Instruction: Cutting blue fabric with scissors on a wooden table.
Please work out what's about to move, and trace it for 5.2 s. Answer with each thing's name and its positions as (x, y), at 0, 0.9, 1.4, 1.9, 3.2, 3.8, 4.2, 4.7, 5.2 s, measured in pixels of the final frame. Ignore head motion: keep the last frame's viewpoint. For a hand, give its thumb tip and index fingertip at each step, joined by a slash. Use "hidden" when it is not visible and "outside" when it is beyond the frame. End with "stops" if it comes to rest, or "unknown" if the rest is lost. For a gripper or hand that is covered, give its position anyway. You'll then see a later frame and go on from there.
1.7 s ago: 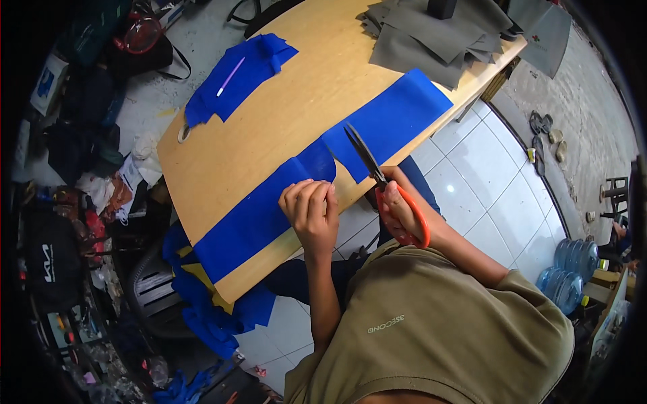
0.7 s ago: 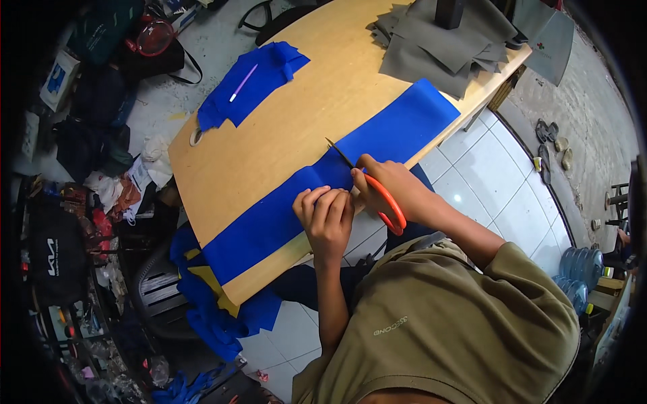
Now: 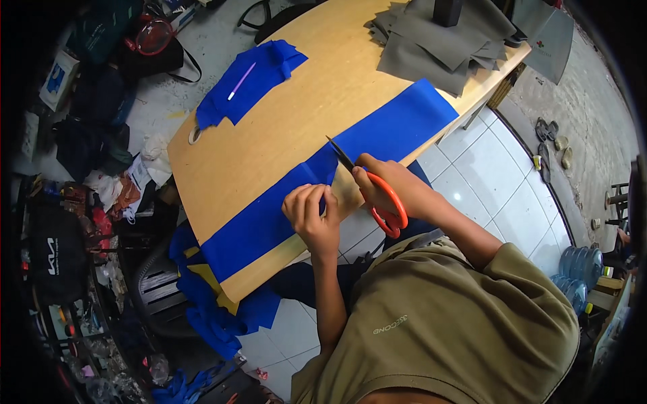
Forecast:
orange-handled scissors: (362, 178) (360, 176) (443, 127) (499, 121) (381, 81) (345, 121) (333, 152) (329, 162) (379, 120)
long blue fabric strip: (271, 214) (272, 218) (271, 205) (274, 204) (283, 196) (288, 195) (291, 190) stops
short blue fabric rectangle: (397, 125) (397, 125) (397, 125) (397, 125) (341, 91) (333, 136) (339, 128) (336, 130) (332, 143)
left hand: (325, 188)/(324, 187) (347, 195)/(344, 194) (339, 182)/(336, 178) (330, 184)/(329, 181) (386, 164)/(384, 142) (314, 200)/(297, 181) (313, 193)/(282, 175) (301, 197)/(285, 175) (313, 189)/(298, 179)
right hand: (355, 171)/(366, 178) (349, 170)/(362, 172) (470, 112)/(423, 120) (520, 127)/(500, 105) (375, 104)/(368, 80) (349, 136)/(336, 117) (341, 161)/(330, 141) (336, 169)/(322, 152) (385, 136)/(373, 115)

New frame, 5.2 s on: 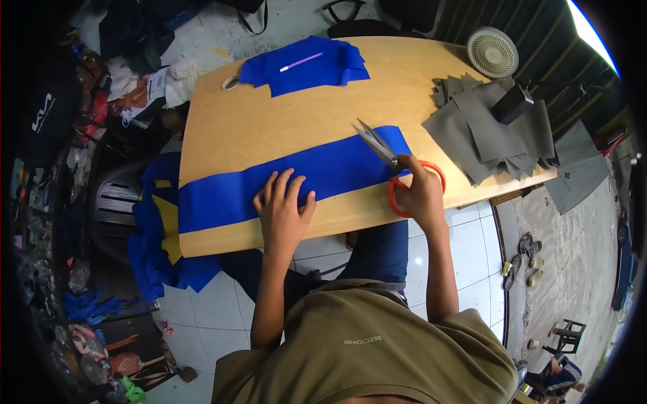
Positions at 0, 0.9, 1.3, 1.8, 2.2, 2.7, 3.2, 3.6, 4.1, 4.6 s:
orange-handled scissors: (398, 168) (428, 173) (432, 178) (431, 177) (432, 178) (433, 171) (435, 169) (435, 170) (438, 128) (409, 109)
short blue fabric rectangle: (349, 164) (367, 164) (380, 164) (379, 164) (380, 165) (382, 164) (382, 164) (384, 165) (377, 165) (342, 176)
left hand: (309, 194)/(301, 178) (319, 184)/(343, 169) (363, 183)/(368, 168) (367, 184)/(397, 167) (367, 185)/(398, 169) (364, 187)/(398, 171) (364, 187)/(398, 172) (365, 189)/(399, 177) (368, 185)/(401, 177) (376, 195)/(402, 178)
right hand: (395, 184)/(397, 161) (420, 186)/(428, 170) (420, 189)/(428, 172) (422, 191)/(428, 171) (421, 191)/(429, 173) (423, 185)/(432, 167) (423, 184)/(433, 165) (423, 184)/(433, 165) (426, 138)/(433, 128) (410, 120)/(413, 105)

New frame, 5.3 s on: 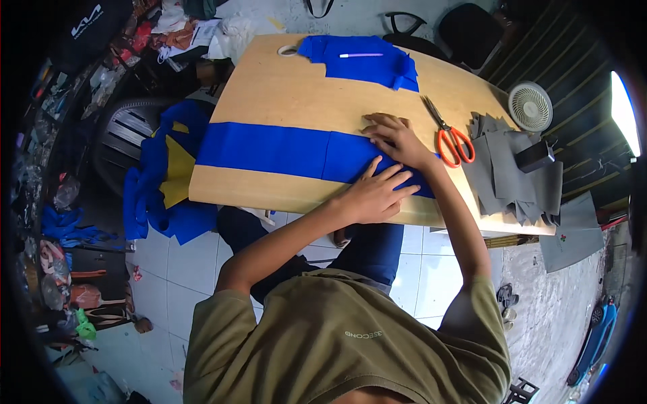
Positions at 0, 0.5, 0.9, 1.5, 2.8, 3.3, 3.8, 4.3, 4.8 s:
purple pen: (361, 56) (361, 56) (363, 57) (354, 102) (353, 101) (407, 112) (373, 188) (362, 185) (360, 184)
left hand: (398, 202)/(416, 184) (362, 180)/(359, 147) stops
right hand: (374, 142)/(367, 133) (376, 118)/(366, 114) (376, 56)/(374, 53) (344, 113)/(341, 115) (342, 115)/(341, 116) (387, 115)/(388, 114) (343, 183)/(351, 178) (335, 182)/(343, 177) (335, 180)/(344, 178)

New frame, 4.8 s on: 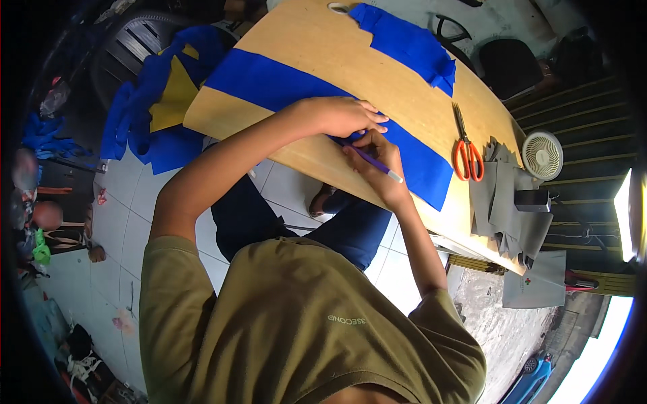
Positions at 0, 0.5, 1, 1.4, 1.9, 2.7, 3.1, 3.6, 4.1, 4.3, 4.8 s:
long blue fabric strip: (318, 92) (318, 92) (318, 92) (318, 92) (318, 92) (318, 92) (318, 92) (318, 92) (318, 92) (318, 92) (378, 113)
short blue fabric rectangle: (412, 158) (412, 158) (393, 149) (399, 155) (414, 120) (416, 57) (428, 52) stops
purple pen: (374, 163) (428, 173) (408, 135) (425, 123) (435, 103) (399, 39) (398, 53) (362, 60) (413, 40) (414, 38) (427, 46)
left hand: (352, 126)/(385, 129) (357, 127)/(380, 131) (336, 114)/(345, 91) (330, 112)/(336, 88) (329, 112)/(336, 88) (329, 113)/(336, 90) (323, 110)/(325, 85) (326, 107)/(327, 84) (324, 109)/(325, 87) (322, 107)/(323, 85) (314, 117)/(325, 103)
right hand: (346, 150)/(356, 150) (400, 137)/(402, 139) (402, 140)/(408, 132) (412, 134)/(419, 126) (428, 113)/(434, 105) (397, 45)/(404, 37) (394, 99)/(400, 72) (365, 69)/(371, 63) (411, 47)/(413, 46) (408, 42)/(418, 39) (461, 162)/(468, 149)

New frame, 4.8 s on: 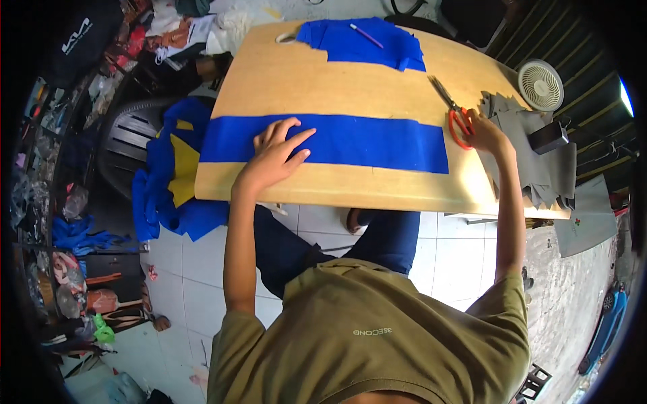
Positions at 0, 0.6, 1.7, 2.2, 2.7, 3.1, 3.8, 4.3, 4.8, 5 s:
orange-handled scissors: (455, 111) (460, 120) (398, 266) (392, 266) (392, 257) (399, 276) (404, 260) (407, 254) (391, 258) (388, 258)
long blue fabric strip: (323, 139) (335, 163) (360, 178) (356, 180) (352, 182) (347, 183) (351, 183) (356, 180) stops
left hand: (302, 152)/(307, 135) (337, 182)/(340, 156) (361, 187)/(373, 160) unknown
right hand: (460, 129)/(462, 112) (466, 135)/(473, 115) (379, 287)/(386, 267) (385, 264)/(386, 269) (385, 256)/(390, 262) (390, 272)/(390, 275) (406, 257)/(393, 257) (397, 256)/(393, 253) (383, 260)/(389, 256) (382, 259)/(389, 255)

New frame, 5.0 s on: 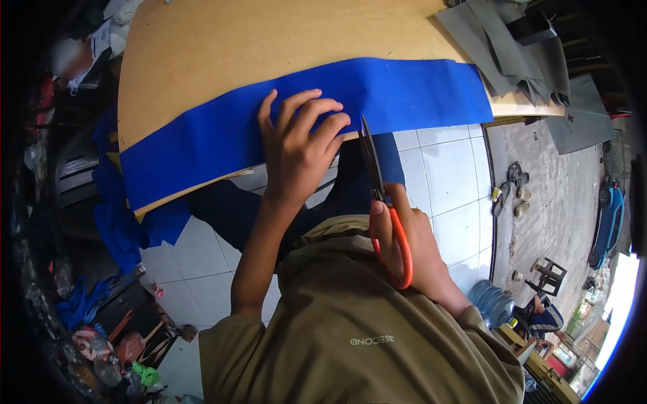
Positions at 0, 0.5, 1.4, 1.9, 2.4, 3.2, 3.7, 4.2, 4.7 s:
orange-handled scissors: (380, 200) (377, 183) (373, 171) (373, 168) (375, 171) (373, 168) (379, 175) (374, 150) (371, 136)
long blue fabric strip: (308, 107) (305, 113) (298, 116) (295, 118) (293, 115) (292, 113) (293, 114) (294, 114) (287, 118)
left hand: (336, 131)/(341, 124) (347, 139)/(350, 134) (344, 139)/(351, 130) (345, 140)/(351, 129) (342, 133)/(350, 126) (340, 129)/(348, 120) (342, 129)/(346, 120) (343, 133)/(348, 122) (347, 137)/(351, 125)
right hand: (372, 203)/(380, 194) (368, 186)/(379, 178) (362, 174)/(374, 168) (364, 173)/(374, 170) (359, 174)/(375, 165) (357, 181)/(364, 172) (374, 177)/(376, 173) (364, 150)/(376, 150) (365, 132)/(374, 127)

